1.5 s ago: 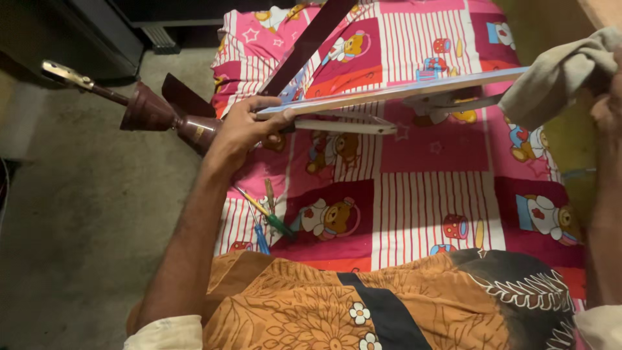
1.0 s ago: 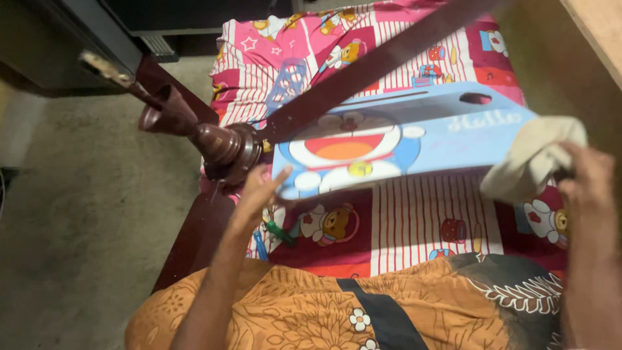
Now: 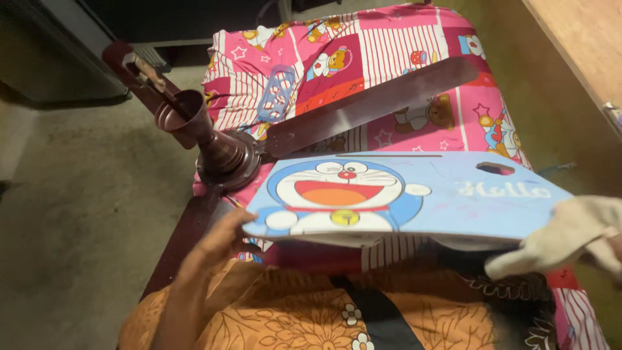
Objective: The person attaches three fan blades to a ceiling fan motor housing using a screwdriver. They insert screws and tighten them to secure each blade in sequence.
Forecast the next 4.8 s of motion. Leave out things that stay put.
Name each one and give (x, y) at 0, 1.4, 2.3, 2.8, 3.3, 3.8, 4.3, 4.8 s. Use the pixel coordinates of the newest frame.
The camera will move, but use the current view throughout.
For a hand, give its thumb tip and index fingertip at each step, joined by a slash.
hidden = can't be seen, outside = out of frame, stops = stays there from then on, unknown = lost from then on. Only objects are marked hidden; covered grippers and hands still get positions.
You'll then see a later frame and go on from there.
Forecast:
blue Doraemon lap table: (408, 196) (417, 186) stops
beige cloth: (569, 233) (493, 265) stops
brown three-blade ceiling fan: (227, 159) (227, 159) (214, 181) (214, 177) (278, 171) (320, 160) (325, 157) (325, 157)
left hand: (253, 214)/(266, 219) (224, 246)/(214, 237) (230, 158)/(221, 155) (184, 141)/(189, 144) (276, 143)/(273, 139) (331, 132)/(328, 118) (283, 246)/(276, 244) (256, 249)/(241, 242)
right hand: (582, 251)/(588, 241) (403, 140)/(411, 136) (427, 142)/(422, 145) (395, 144)/(393, 142) (474, 213)/(475, 204) (505, 221)/(501, 220) (385, 233)/(378, 241) (263, 243)/(275, 221)

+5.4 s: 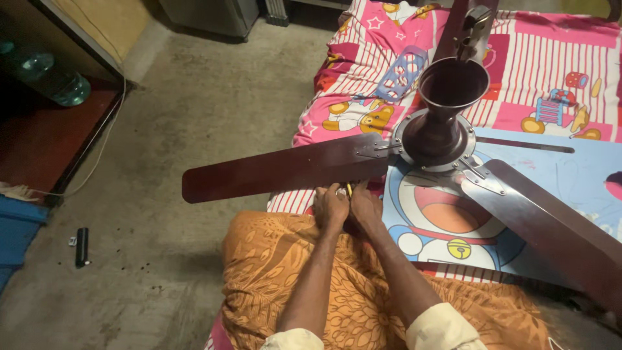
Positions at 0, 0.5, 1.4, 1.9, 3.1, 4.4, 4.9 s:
brown three-blade ceiling fan: (433, 138) (433, 138) (433, 138) (433, 138) (446, 145) (456, 148) (462, 147)
green-handled screwdriver: (350, 192) (394, 241) (493, 225) (499, 239) stops
blue-handled screwdriver: (362, 241) (384, 269) (433, 250) hidden (427, 245) stops
small steel wrench: (343, 180) (343, 180) (343, 180) (461, 224) (442, 223) (459, 222) (459, 222)
thin metal split pin: hidden hidden hidden hidden hidden (524, 62) (518, 75)
left hand: (343, 191)/(339, 185) (382, 226)/(384, 227) (430, 234)/(429, 227) (446, 232)/(448, 222) (517, 35)/(537, 9) (511, 69)/(508, 47) (518, 60)/(515, 36)
right hand: (351, 195)/(360, 192) (389, 230)/(387, 243) (480, 234)/(487, 224) (449, 235)/(456, 226) (440, 237)/(442, 232) (537, 71)/(538, 62) (535, 82)/(512, 90)

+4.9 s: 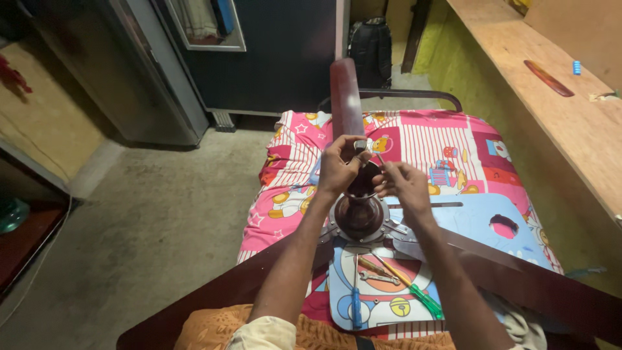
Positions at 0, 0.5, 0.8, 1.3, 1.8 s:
thin metal split pin: (380, 160) (360, 168) (329, 145) (348, 142) (347, 143)
left hand: (371, 152)/(366, 139) (358, 175)/(357, 165) (325, 152)/(328, 151) (339, 145)/(342, 141) (338, 144)/(340, 140)
right hand: (390, 164)/(381, 170) (368, 166)/(360, 169) (360, 149)/(365, 138) (366, 145)/(359, 130) (364, 142)/(356, 130)

